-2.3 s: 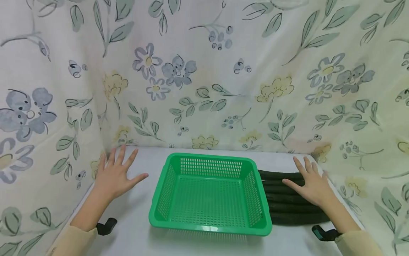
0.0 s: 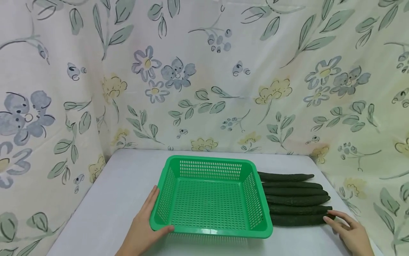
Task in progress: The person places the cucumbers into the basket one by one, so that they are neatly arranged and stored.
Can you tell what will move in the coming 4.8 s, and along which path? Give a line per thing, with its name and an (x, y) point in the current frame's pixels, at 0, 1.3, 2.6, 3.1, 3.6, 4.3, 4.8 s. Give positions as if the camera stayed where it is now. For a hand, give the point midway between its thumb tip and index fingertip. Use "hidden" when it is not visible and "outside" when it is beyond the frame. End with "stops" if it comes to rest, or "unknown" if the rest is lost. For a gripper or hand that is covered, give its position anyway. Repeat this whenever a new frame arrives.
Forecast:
dark green cucumber: (298, 220) (302, 226) (308, 227) (312, 219) (308, 209) (303, 195) (293, 184)
right hand: (327, 215) (324, 231) (330, 230) (343, 227) unknown

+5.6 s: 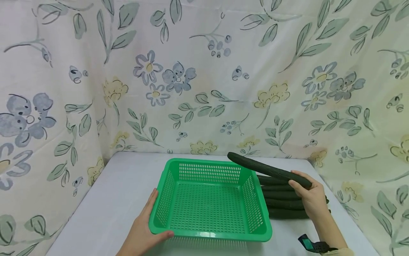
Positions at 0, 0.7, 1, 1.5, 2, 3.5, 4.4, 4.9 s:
dark green cucumber: (268, 170) (255, 163) (250, 161) (239, 157) (227, 154) (209, 167) (206, 174) (207, 180)
right hand: (291, 178) (277, 169) (271, 166) (258, 161) (246, 157) (223, 165) (218, 171) (223, 179)

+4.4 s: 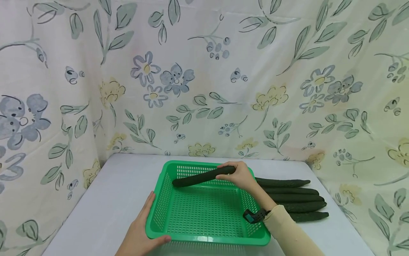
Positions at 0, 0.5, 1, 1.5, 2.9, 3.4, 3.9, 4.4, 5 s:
dark green cucumber: (204, 177) (205, 183) (206, 188) stops
right hand: (216, 174) (221, 181) (226, 192) (229, 184) (270, 194) (287, 202) (303, 204) (319, 206) (320, 206)

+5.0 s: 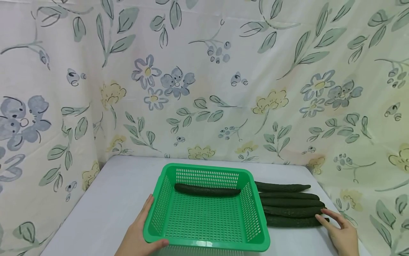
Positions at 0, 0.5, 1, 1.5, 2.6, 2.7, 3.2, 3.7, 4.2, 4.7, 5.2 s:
dark green cucumber: (293, 222) (293, 222) (293, 222) (295, 225) (298, 227) (298, 227) (299, 227) (299, 226) (302, 218) (300, 216) (299, 212)
right hand: (321, 211) (325, 211) (320, 217) (317, 225) (316, 230) (316, 230) (317, 231) (318, 229) (327, 227) (322, 225) (320, 221)

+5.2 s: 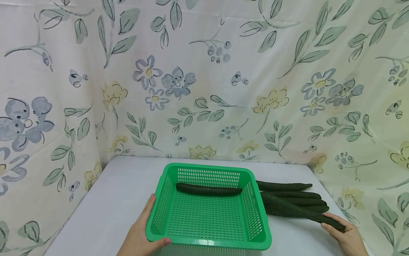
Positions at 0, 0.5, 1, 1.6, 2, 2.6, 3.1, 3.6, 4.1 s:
dark green cucumber: (300, 210) (299, 204) (292, 197) (285, 192) (280, 188) (267, 179) (257, 170) (249, 161) (233, 156)
right hand: (322, 220) (323, 215) (315, 209) (305, 203) (300, 198) (289, 188) (278, 176) (269, 166) (254, 161)

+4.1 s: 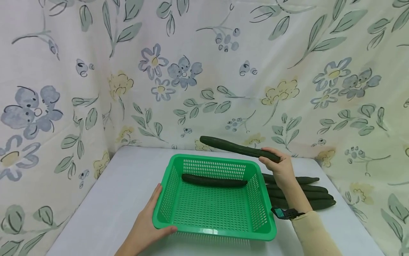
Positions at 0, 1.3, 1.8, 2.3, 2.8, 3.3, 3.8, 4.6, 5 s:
dark green cucumber: (240, 149) (215, 168) (212, 178) (210, 181) (210, 185) (210, 189) stops
right hand: (261, 154) (231, 168) (224, 174) (223, 177) (226, 185) (229, 194) (232, 196) (236, 183) (244, 183)

